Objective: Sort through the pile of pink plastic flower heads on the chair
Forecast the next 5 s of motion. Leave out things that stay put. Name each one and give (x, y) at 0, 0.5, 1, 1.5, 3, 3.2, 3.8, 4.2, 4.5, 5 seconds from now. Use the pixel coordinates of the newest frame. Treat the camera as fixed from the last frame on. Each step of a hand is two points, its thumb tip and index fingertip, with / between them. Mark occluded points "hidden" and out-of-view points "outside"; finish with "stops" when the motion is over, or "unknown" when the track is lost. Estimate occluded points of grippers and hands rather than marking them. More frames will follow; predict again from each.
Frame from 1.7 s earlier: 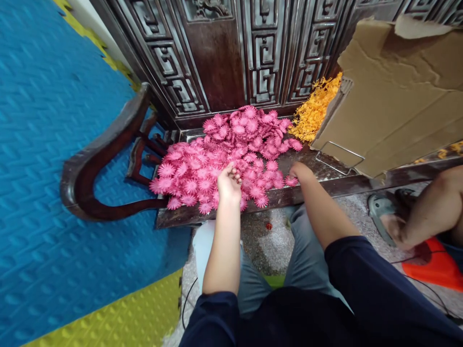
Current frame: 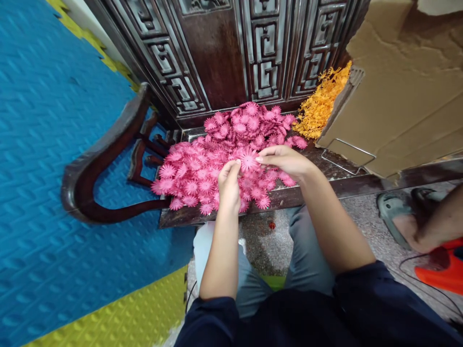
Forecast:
pink plastic flower head: (248, 160) (246, 160) (249, 163) (256, 167) (249, 160) (245, 159) (238, 160) (205, 168) hidden hidden
left hand: (241, 159)/(241, 166) (241, 162)/(240, 160) (249, 161)/(251, 163) (255, 165)/(255, 168) (238, 159)/(238, 169) (230, 159)/(231, 169) (211, 163)/(215, 171) (192, 166)/(192, 169) (234, 161)/(233, 164) (234, 162)/(234, 165)
right hand: (255, 161)/(256, 162) (249, 163)/(252, 162) (247, 164)/(255, 163) (256, 169)/(263, 167) (257, 153)/(266, 161) (253, 152)/(263, 162) (255, 149)/(264, 161) (292, 135)/(293, 144) (266, 153)/(265, 158) (279, 155)/(279, 161)

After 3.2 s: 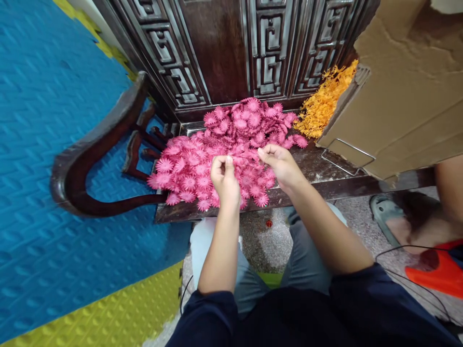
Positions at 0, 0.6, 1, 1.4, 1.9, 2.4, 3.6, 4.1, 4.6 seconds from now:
pink plastic flower head: (246, 155) (239, 156) (204, 164) hidden hidden hidden hidden hidden hidden
left hand: (230, 155)/(231, 165) (210, 159)/(214, 167) (190, 161)/(190, 164) (234, 157)/(233, 160) (234, 158)/(234, 162) (234, 160)/(235, 161) (247, 156)/(247, 165) (259, 162)/(256, 165) (254, 162)/(254, 165)
right hand: (255, 149)/(264, 160) (257, 145)/(266, 158) (294, 133)/(295, 142) (267, 150)/(266, 155) (279, 154)/(280, 159) (295, 156)/(293, 157) (258, 164)/(258, 162) stops

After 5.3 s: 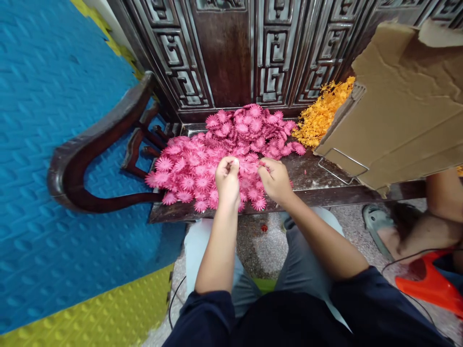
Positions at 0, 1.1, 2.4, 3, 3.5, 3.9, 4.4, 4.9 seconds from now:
pink plastic flower head: (250, 166) (261, 166) (257, 164) (297, 152) (304, 176) stops
left hand: (238, 160)/(237, 163) (252, 158)/(252, 169) (257, 159)/(253, 161) (223, 153)/(215, 160) (243, 162)/(230, 158) (245, 164)/(233, 165) (250, 163)/(245, 165) (250, 163)/(247, 168)
right hand: (260, 166)/(265, 175) (265, 162)/(268, 171) (260, 163)/(260, 172) (289, 153)/(294, 163) unknown

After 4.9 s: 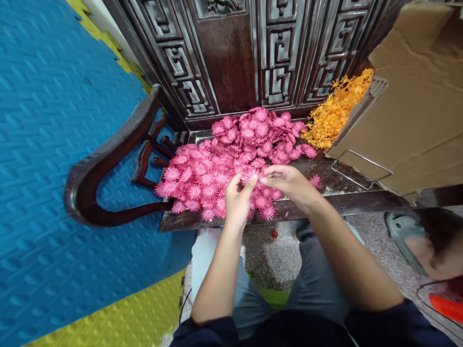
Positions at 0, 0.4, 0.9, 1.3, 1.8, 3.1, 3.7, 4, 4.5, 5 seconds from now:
pink plastic flower head: (257, 178) (259, 172) (263, 168) (260, 172) (260, 174) (258, 175) (256, 177) (260, 175) (254, 177) (254, 177)
left hand: (255, 175)/(252, 179) (252, 176)/(250, 175) (255, 177)/(251, 175) (260, 178)/(256, 180) (258, 177)/(253, 189) (256, 179)/(256, 174) (252, 177)/(253, 182) (251, 176)/(251, 182) (239, 174)/(239, 184) (243, 172)/(249, 175)
right hand: (259, 181)/(262, 176) (265, 172)/(266, 167) (270, 167)/(271, 163) (267, 169)/(268, 163) (264, 172)/(266, 165) (261, 175)/(259, 172) (260, 174)/(261, 177) (267, 169)/(268, 174) (269, 167)/(268, 175) (264, 172)/(267, 177)

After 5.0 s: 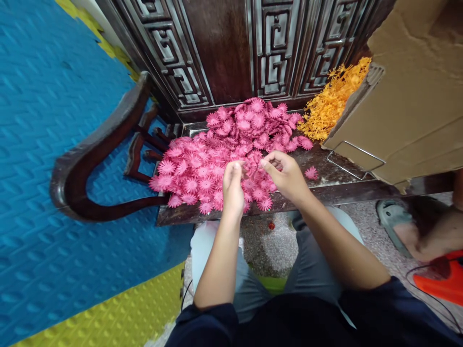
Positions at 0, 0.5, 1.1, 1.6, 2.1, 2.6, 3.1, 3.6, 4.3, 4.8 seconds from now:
pink plastic flower head: (252, 167) (258, 167) (249, 169) (251, 169) (249, 169) (251, 167) (298, 174) (322, 178) stops
left hand: (241, 162)/(246, 166) (254, 166)/(253, 172) (250, 169)/(250, 171) (248, 167)/(249, 170) (238, 163)/(238, 170) (240, 163)/(242, 171) (234, 164)/(237, 162) (240, 166)/(243, 164) (248, 168)/(251, 167) (248, 168)/(251, 167)
right hand: (262, 162)/(265, 167) (264, 160)/(267, 166) (250, 173)/(256, 170) (254, 169)/(256, 171) (257, 164)/(259, 169) (260, 164)/(262, 168) unknown

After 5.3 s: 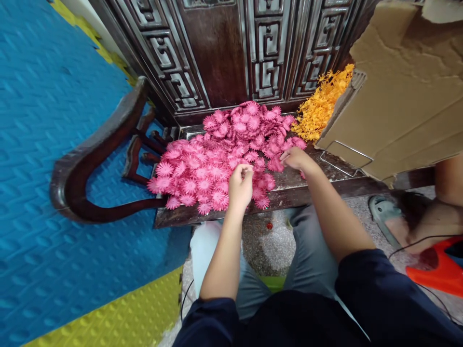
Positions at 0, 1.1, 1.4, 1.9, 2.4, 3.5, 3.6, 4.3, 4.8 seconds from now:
pink plastic flower head: (276, 164) (257, 167) (258, 165) (257, 153) hidden hidden hidden hidden hidden
pink plastic flower head: hidden hidden hidden hidden (274, 166) (246, 161) (260, 147) hidden hidden
left hand: (251, 170)/(253, 169) (261, 169)/(250, 163) (257, 166)/(247, 162) (201, 169)/(193, 169) (220, 172)/(218, 172) (239, 164)/(232, 160) (226, 164)/(218, 162) (233, 159)/(232, 162) (235, 162)/(230, 156)
right hand: (281, 167)/(279, 165) (259, 166)/(260, 166) (261, 161)/(260, 162) (264, 153)/(263, 153) (276, 168)/(281, 161) (255, 157)/(258, 156) (257, 153)/(260, 153) (243, 169)/(244, 167) (246, 165)/(252, 164)

